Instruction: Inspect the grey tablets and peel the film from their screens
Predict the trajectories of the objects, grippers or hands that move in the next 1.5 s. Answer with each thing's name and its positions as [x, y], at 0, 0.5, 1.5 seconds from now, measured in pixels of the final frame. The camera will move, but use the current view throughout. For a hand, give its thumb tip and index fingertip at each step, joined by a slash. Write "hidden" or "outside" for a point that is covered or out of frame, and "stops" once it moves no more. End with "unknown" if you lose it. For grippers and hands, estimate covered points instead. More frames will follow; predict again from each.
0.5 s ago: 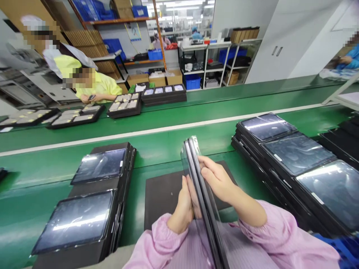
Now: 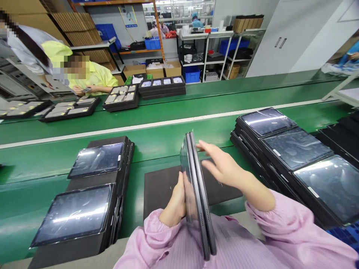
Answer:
stack of grey tablets: [191, 178] [182, 167] [195, 178]
right hand: [201, 162]/[191, 148] [205, 165]/[207, 160] unknown

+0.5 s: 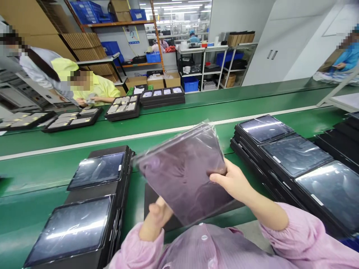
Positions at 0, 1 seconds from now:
stack of grey tablets: [184, 176] [197, 187]
left hand: [158, 202]/[172, 191] [189, 221]/[189, 201]

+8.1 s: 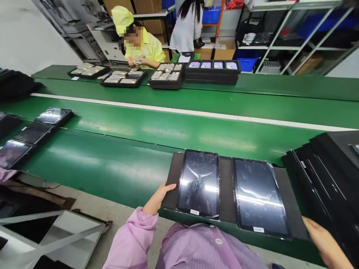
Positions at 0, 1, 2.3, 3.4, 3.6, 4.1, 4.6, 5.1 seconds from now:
black foam sheet: [227, 193] [234, 185] stops
grey tablet: [199, 184] [201, 175] stops
grey tablet: [260, 197] [259, 187] stops
clear screen film: [199, 184] [191, 214] [211, 151] [202, 174] stops
clear screen film: [260, 197] [259, 189] [259, 189] [259, 189] [259, 189] [262, 210] [257, 182] [260, 190]
left hand: [176, 184]/[175, 178] [182, 182]/[185, 178] [189, 159]/[181, 145] [231, 203]/[235, 190] [243, 202]/[249, 196] [246, 192]/[244, 194] [227, 175]/[236, 170] [232, 213]/[246, 218]
right hand: [298, 216]/[297, 219] [206, 233]/[206, 241] [224, 155]/[224, 159] [263, 158]/[260, 152] [263, 156]/[260, 158] [310, 214]/[298, 202] [277, 176]/[271, 167] [284, 180]/[282, 186]

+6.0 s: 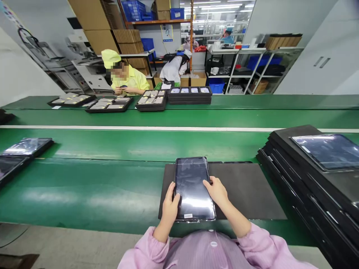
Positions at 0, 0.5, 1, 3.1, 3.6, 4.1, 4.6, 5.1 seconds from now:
grey tablet: [193, 190] [192, 191] [215, 187] [222, 183] [221, 180] [216, 193] [208, 184] [211, 184]
grey tablet: [193, 188] [192, 189] [216, 191] [219, 181] [219, 177] [212, 192] [205, 182] [208, 182]
left hand: [176, 193]/[174, 183] [174, 181]/[170, 175] [199, 200]/[200, 187] unknown
right hand: [204, 180]/[207, 180] [199, 179]/[198, 180] [229, 197]/[224, 180] [223, 199]/[228, 165] [221, 197]/[227, 165] [209, 178]/[210, 162] [202, 154]/[199, 150] [204, 154]/[202, 150]

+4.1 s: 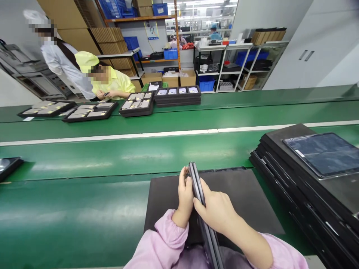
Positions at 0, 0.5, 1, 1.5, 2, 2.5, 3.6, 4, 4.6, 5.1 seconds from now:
grey tablet: [206, 218] [196, 208] [200, 208] [201, 208] [202, 207] [202, 207] [206, 213] [208, 212] [204, 214] [218, 240]
grey tablet: [202, 218] [192, 209] [196, 209] [197, 208] [198, 208] [198, 208] [202, 213] [203, 212] [200, 213] [211, 239]
left hand: [188, 175]/[186, 166] [186, 170]/[186, 165] [188, 170]/[188, 164] [189, 170]/[189, 164] [190, 170]/[189, 164] [192, 174]/[190, 163] [195, 177]/[191, 160] [197, 177]/[192, 160] [195, 209]/[190, 188] [194, 191]/[202, 170]
right hand: [197, 201]/[198, 179] [189, 172]/[186, 165] [191, 171]/[189, 165] [193, 170]/[190, 165] [192, 170]/[191, 165] [193, 177]/[190, 165] [200, 180]/[192, 170] [200, 179]/[193, 168] [207, 206]/[202, 187] [213, 187]/[203, 169]

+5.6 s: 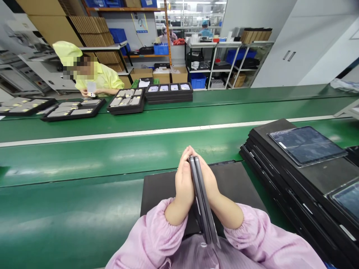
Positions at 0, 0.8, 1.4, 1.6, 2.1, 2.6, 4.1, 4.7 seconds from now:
grey tablet: [204, 200] [192, 167] [207, 214] [216, 232] [224, 249] [215, 246] outside [253, 208]
grey tablet: [199, 200] [187, 167] [201, 214] [209, 231] [216, 249] [209, 245] outside [247, 205]
left hand: [186, 162]/[192, 151] [182, 161]/[179, 147] [186, 175]/[192, 157] [191, 191]/[198, 167] [190, 175]/[195, 159] [187, 173]/[196, 170] unknown
right hand: [197, 161]/[186, 151] [193, 160]/[187, 145] [206, 175]/[194, 154] [213, 190]/[199, 162] [209, 176]/[194, 160] [198, 174]/[190, 171] outside [257, 157]/[242, 168]

